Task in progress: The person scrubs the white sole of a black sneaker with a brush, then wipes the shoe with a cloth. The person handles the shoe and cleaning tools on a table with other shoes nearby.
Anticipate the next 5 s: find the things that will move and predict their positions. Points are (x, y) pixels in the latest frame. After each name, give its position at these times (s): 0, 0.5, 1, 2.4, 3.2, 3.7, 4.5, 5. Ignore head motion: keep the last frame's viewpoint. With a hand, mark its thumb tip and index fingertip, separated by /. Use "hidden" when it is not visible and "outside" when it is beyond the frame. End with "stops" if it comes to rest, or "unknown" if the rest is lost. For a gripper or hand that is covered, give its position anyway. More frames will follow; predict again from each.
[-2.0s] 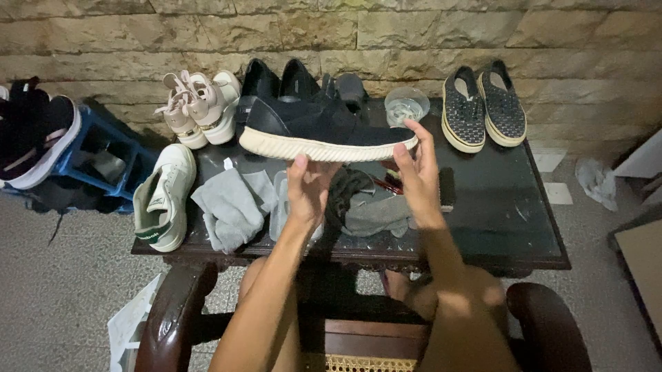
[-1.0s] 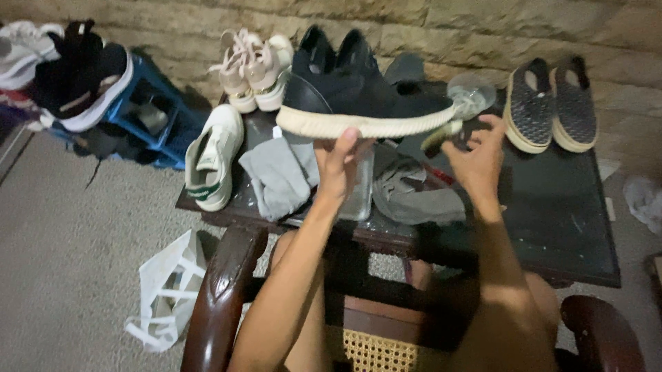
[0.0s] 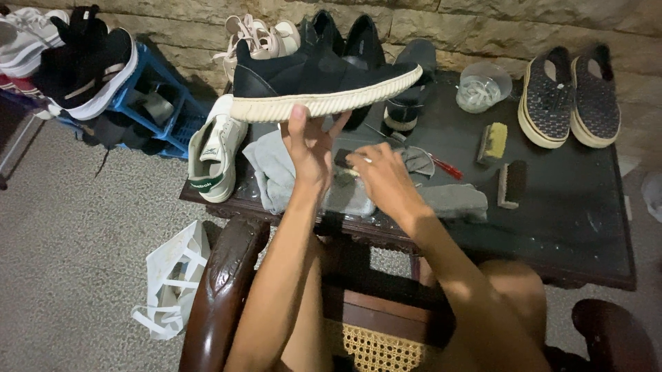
black sneaker with white sole: (319, 86) (335, 85) (361, 95) (405, 113) (423, 109) (435, 118) (465, 125) (458, 118)
dark-backed brush with pale bristles: (352, 164) (390, 171) (389, 176) (593, 104) (503, 130) (530, 140) (564, 130) (513, 134)
left hand: (302, 109)/(299, 87) (314, 106)/(312, 86) (319, 117)/(334, 90) (353, 127)/(362, 116) (364, 118)/(369, 107) (379, 126)/(365, 94) (438, 124)/(409, 107) (429, 116)/(399, 97)
right hand: (358, 168)/(349, 163) (396, 178)/(384, 169) (397, 185)/(378, 169) (585, 124)/(633, 100) (470, 146)/(525, 103) (562, 145)/(558, 120) (557, 136)/(596, 105) (480, 128)/(492, 110)

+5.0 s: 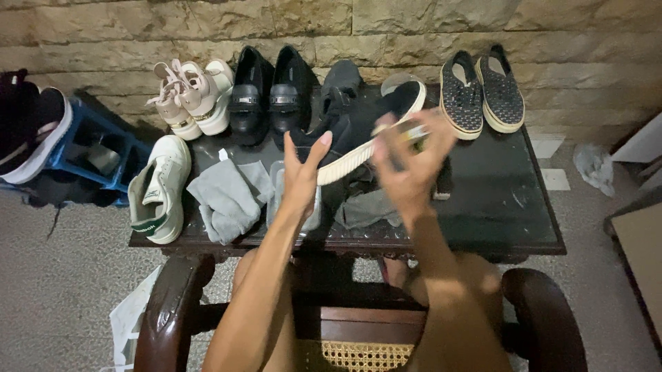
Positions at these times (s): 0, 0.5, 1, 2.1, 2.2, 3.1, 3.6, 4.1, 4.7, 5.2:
black sneaker with white sole: (362, 130) (355, 130) (352, 125) (350, 128) (353, 130) (349, 120) (345, 119) (353, 121) (357, 123) (359, 119)
dark-backed brush with pale bristles: (405, 137) (398, 135) (378, 147) (364, 158) (389, 143) (377, 151) (381, 149) (387, 148) (407, 135) (374, 156)
left hand: (332, 132)/(312, 119) (327, 133)/(310, 123) (322, 128)/(302, 112) (329, 133)/(314, 127) (334, 134)/(319, 128) (341, 127)/(318, 123) (333, 130)/(313, 132) (342, 132)/(319, 134) (340, 127)/(319, 126) (314, 131)/(302, 125)
right hand: (380, 136)/(381, 120) (369, 140)/(375, 127) (347, 160)/(350, 141) (343, 167)/(338, 151) (370, 148)/(366, 131) (356, 153)/(355, 140) (359, 146)/(363, 133) (362, 146)/(364, 130) (376, 138)/(378, 122) (348, 166)/(345, 155)

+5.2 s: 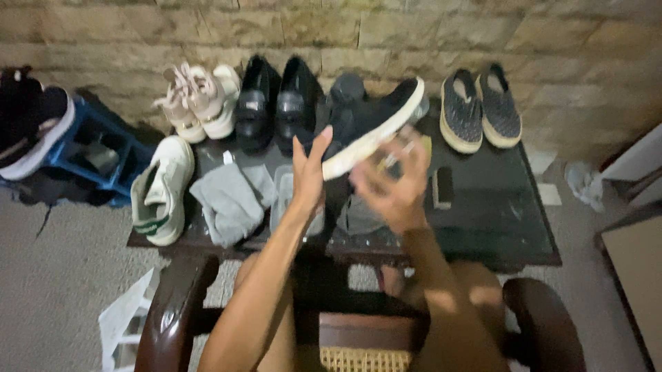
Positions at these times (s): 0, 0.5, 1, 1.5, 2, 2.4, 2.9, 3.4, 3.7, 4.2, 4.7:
dark-backed brush with pale bristles: (385, 162) (382, 160) (398, 145) (361, 175) (377, 165) (363, 177) (392, 157) (397, 148) (393, 149) (371, 169) (413, 144)
left hand: (324, 136)/(311, 130) (326, 132)/(324, 140) (324, 136)/(331, 145) (333, 145)/(337, 149) (331, 136)/(324, 144) (336, 132)/(322, 133) (342, 144)/(321, 146) (340, 135)/(320, 138) (336, 136)/(321, 137) (340, 142)/(325, 144) (337, 134)/(324, 132)
right hand: (358, 172)/(357, 161) (351, 170)/(355, 155) (367, 151)/(379, 138) (322, 195)/(322, 192) (348, 173)/(350, 165) (326, 203)/(324, 196) (368, 160)/(367, 147) (373, 153)/(372, 138) (370, 154)/(367, 141) (341, 186)/(341, 177) (383, 146)/(385, 133)

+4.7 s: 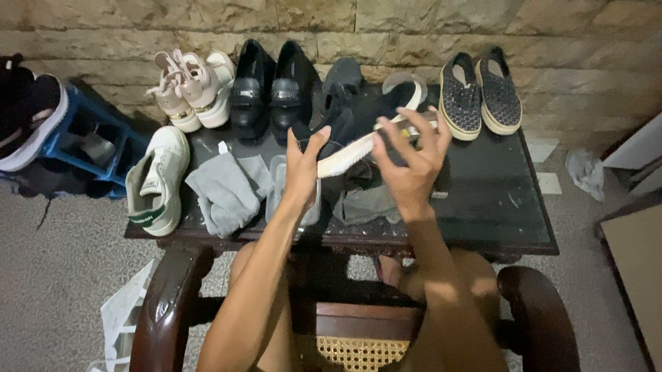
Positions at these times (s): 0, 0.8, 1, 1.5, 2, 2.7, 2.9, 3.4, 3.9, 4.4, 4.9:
black sneaker with white sole: (360, 127) (363, 119) (359, 122) (366, 121) (355, 122) (348, 126) (345, 128) (348, 130) (340, 124) (347, 136) (347, 139)
dark-backed brush with pale bristles: (407, 131) (364, 153) (412, 124) (389, 145) (411, 129) (419, 122) (405, 131) (389, 144) (401, 133) (426, 116) (421, 134)
left hand: (329, 122)/(317, 120) (323, 125)/(328, 134) (318, 127)/(314, 130) (339, 127)/(326, 118) (329, 132)/(312, 126) (315, 130)/(302, 129) (315, 129)/(302, 129) (324, 133)/(308, 128) (306, 130)/(294, 130) (315, 138)/(301, 131) (320, 142)/(307, 133)
right hand: (377, 134)/(378, 120) (327, 173)/(329, 165) (375, 128)/(390, 111) (353, 154)/(360, 139) (381, 130)/(386, 113) (396, 122)/(401, 108) (378, 135)/(384, 120) (360, 154)/(361, 139) (375, 133)/(379, 119) (410, 112)/(417, 100) (402, 122)/(408, 114)

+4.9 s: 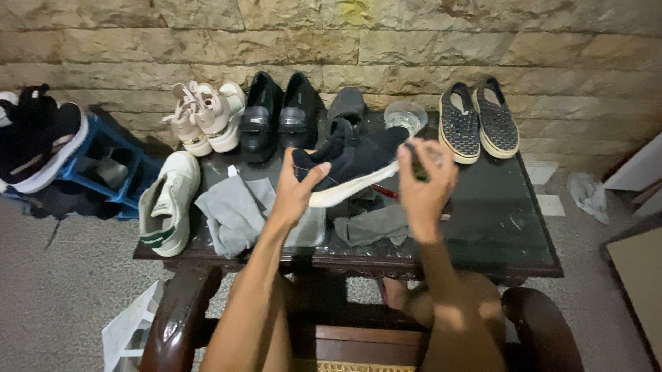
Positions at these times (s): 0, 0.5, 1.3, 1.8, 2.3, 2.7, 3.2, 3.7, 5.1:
black sneaker with white sole: (352, 162) (358, 163) (360, 146) (358, 147) (355, 145) (354, 142) (357, 141) (360, 140) (288, 127)
dark-backed brush with pale bristles: (422, 158) (394, 181) (380, 173) (409, 157) (369, 179) (377, 171) (406, 151) (376, 170) (338, 182)
left hand: (326, 165)/(314, 156) (336, 166)/(322, 159) (343, 154)/(325, 152) (344, 155)/(324, 156) (338, 153)/(318, 153) (335, 146)/(318, 148) (339, 152)/(319, 150) (344, 149)/(323, 147) (253, 150)/(245, 147)
right hand: (403, 147)/(409, 139) (368, 178)/(374, 166) (359, 178)/(359, 164) (385, 154)/(393, 137) (339, 190)/(352, 165) (349, 180)/(359, 158) (382, 154)/(394, 133) (349, 179)/(353, 160) (337, 186)/(339, 163)

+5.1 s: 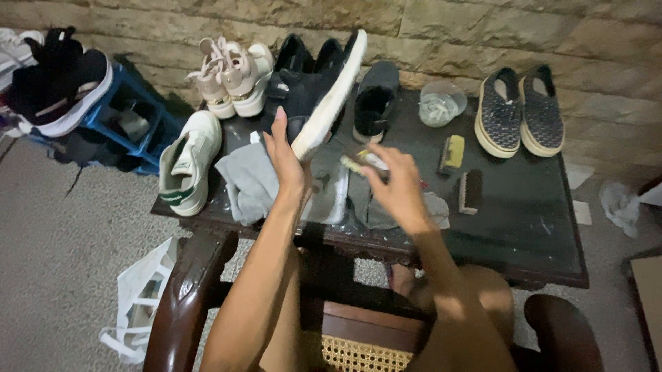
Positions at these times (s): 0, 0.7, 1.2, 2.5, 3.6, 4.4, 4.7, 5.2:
black sneaker with white sole: (319, 98) (332, 105) (339, 105) (386, 115) (398, 124) (399, 128) (397, 126) (393, 127)
dark-backed brush with pale bristles: (365, 163) (334, 174) (340, 182) (408, 145) (398, 162) (424, 149) (419, 153) (376, 178)
left hand: (281, 120)/(271, 115) (284, 113)/(285, 107) (297, 109)/(288, 111) (344, 115)/(329, 108) (373, 123)/(358, 123) (371, 124)/(358, 127) (369, 127)/(356, 128) (373, 125)/(350, 131)
right hand: (363, 167)/(368, 144) (335, 185)/(332, 173) (344, 190)/(336, 183) (417, 155)/(402, 133) (370, 175)/(374, 157) (399, 154)/(406, 137) (392, 157)/(397, 140) (351, 191)/(348, 177)

